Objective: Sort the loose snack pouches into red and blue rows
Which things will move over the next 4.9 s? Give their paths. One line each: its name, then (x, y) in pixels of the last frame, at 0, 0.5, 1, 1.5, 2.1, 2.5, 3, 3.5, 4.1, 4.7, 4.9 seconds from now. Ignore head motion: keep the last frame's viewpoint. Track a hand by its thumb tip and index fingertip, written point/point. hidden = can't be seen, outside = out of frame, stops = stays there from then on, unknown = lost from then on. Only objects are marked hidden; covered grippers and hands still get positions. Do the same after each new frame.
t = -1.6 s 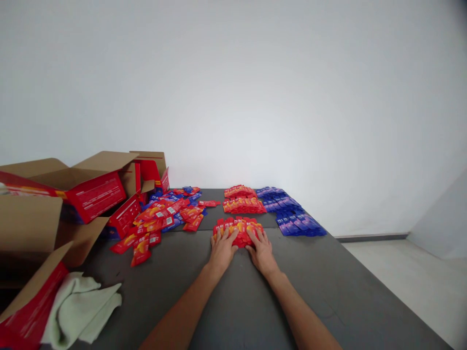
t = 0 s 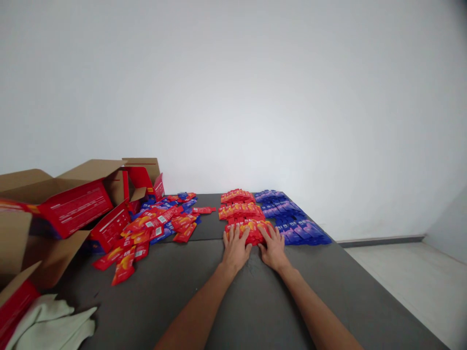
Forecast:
heap of red and blue pouches: (152, 226) (152, 226) (152, 226) (152, 226) (157, 225) (159, 227) (158, 233) (158, 247) (147, 288) (139, 323) (139, 321)
left hand: (250, 246)/(248, 228) (236, 258)/(235, 236) (191, 270)/(193, 247) (170, 258)/(174, 239) (176, 220)/(173, 210) (171, 209)/(162, 203) (172, 213)/(166, 211) (173, 223)/(167, 222) (171, 251)/(168, 249) (162, 273)/(165, 270) (161, 270)/(166, 264)
right hand: (263, 245)/(261, 228) (247, 252)/(247, 231) (202, 268)/(201, 245) (180, 258)/(180, 238) (183, 220)/(184, 212) (175, 211)/(178, 203) (176, 214)/(178, 213) (180, 224)/(180, 224) (180, 254)/(174, 256) (181, 274)/(174, 273) (183, 263)/(182, 259)

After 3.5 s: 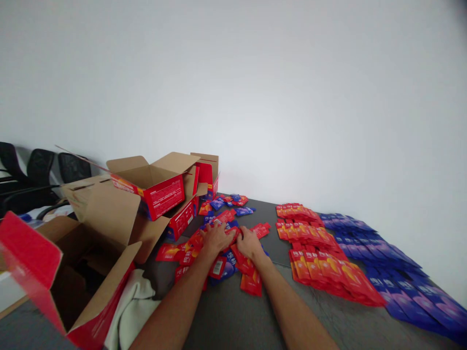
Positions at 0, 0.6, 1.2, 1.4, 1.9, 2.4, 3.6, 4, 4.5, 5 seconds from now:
heap of red and blue pouches: (219, 253) (216, 306) outside outside outside outside (206, 347) (193, 331) (193, 336) (193, 336)
blue snack pouch: hidden hidden hidden hidden (246, 273) (265, 284) (305, 329) (301, 331) (305, 326) (305, 326)
left hand: (234, 231)/(226, 226) (238, 267)/(231, 261) (232, 295)/(232, 289) (230, 289)/(232, 282) (234, 276)/(242, 259) (260, 275)/(263, 268) outside/(296, 329) (246, 315)/(258, 307) (253, 321)/(266, 310) (273, 299)/(276, 299)
right hand: (240, 234)/(239, 232) (248, 275)/(240, 273) (255, 308)/(244, 301) (255, 292)/(251, 284) (255, 276)/(256, 268) (280, 288)/(281, 267) (321, 310)/(312, 315) (315, 318)/(315, 300) (287, 334)/(290, 305) (292, 330)/(291, 310)

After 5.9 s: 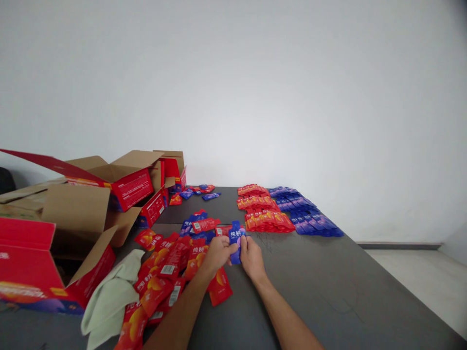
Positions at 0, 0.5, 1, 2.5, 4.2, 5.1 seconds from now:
blue snack pouch: (235, 244) (239, 250) (245, 253) (248, 260) stops
blue snack pouch: hidden hidden hidden hidden (213, 232) (226, 241)
left hand: (242, 245)/(236, 249) (239, 250)/(237, 252) (242, 261)/(244, 248) (229, 235)/(231, 232) (204, 251)/(192, 226) (228, 240)/(224, 229)
right hand: (242, 237)/(240, 246) (259, 247)/(254, 239) (259, 258)/(248, 249) (247, 253)/(238, 248) (224, 224)/(226, 228) (230, 240)/(231, 235)

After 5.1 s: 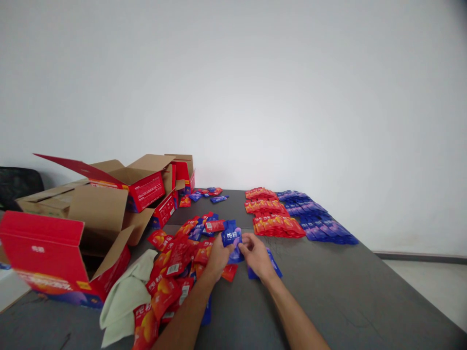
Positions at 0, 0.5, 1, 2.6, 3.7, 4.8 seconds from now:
blue snack pouch: (235, 244) (244, 246) (242, 252) (250, 262) (256, 264) (256, 264)
blue snack pouch: (228, 241) (234, 249) (229, 255) hidden (243, 252) (247, 240)
left hand: (237, 243)/(233, 232) (243, 249)/(240, 240) (235, 252)/(236, 250) unknown
right hand: (239, 244)/(240, 239) (248, 242)/(253, 245) (246, 246)/(250, 249) (261, 282)/(255, 256) (260, 273)/(257, 251) (253, 244)/(253, 250)

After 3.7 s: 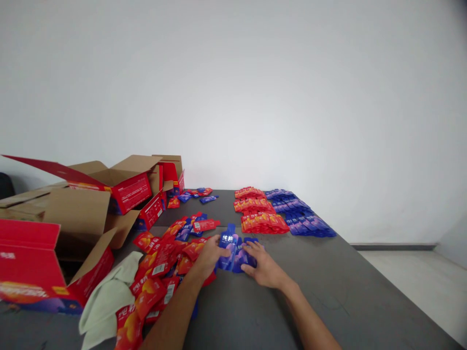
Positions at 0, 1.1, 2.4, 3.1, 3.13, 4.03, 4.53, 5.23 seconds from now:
blue snack pouch: (228, 248) (232, 236) (235, 234) (235, 232) (235, 232) (230, 253) (226, 252) (232, 254)
left hand: (232, 252)/(230, 241) (234, 240)/(236, 242) (232, 239)/(230, 237) (231, 247)/(227, 229) (231, 247)/(227, 229) (226, 235)/(226, 244) (221, 250)/(220, 242) (237, 269)/(233, 255)
right hand: (244, 266)/(242, 246) (237, 239)/(237, 245) (237, 237)/(239, 230) (233, 243)/(234, 231) (233, 243)/(234, 232) (234, 240)/(236, 251) (253, 241)/(250, 237) (254, 281)/(245, 247)

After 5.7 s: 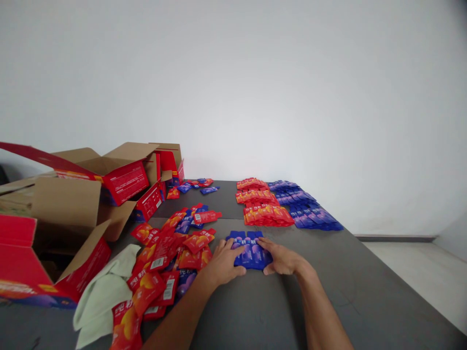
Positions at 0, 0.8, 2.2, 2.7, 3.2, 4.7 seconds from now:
blue snack pouch: (260, 249) (263, 248) (272, 251) stops
blue snack pouch: hidden hidden (187, 294) (199, 261) (204, 256) (208, 240)
left hand: (243, 272)/(246, 247) (248, 269)/(249, 246) (214, 269)/(213, 252) (199, 242)/(204, 240) (202, 259)/(210, 249) (207, 229)/(203, 227)
right hand: (268, 275)/(257, 240) (267, 273)/(258, 240) (217, 273)/(211, 271) (205, 265)/(203, 252) (215, 265)/(209, 251) (212, 242)/(220, 250)

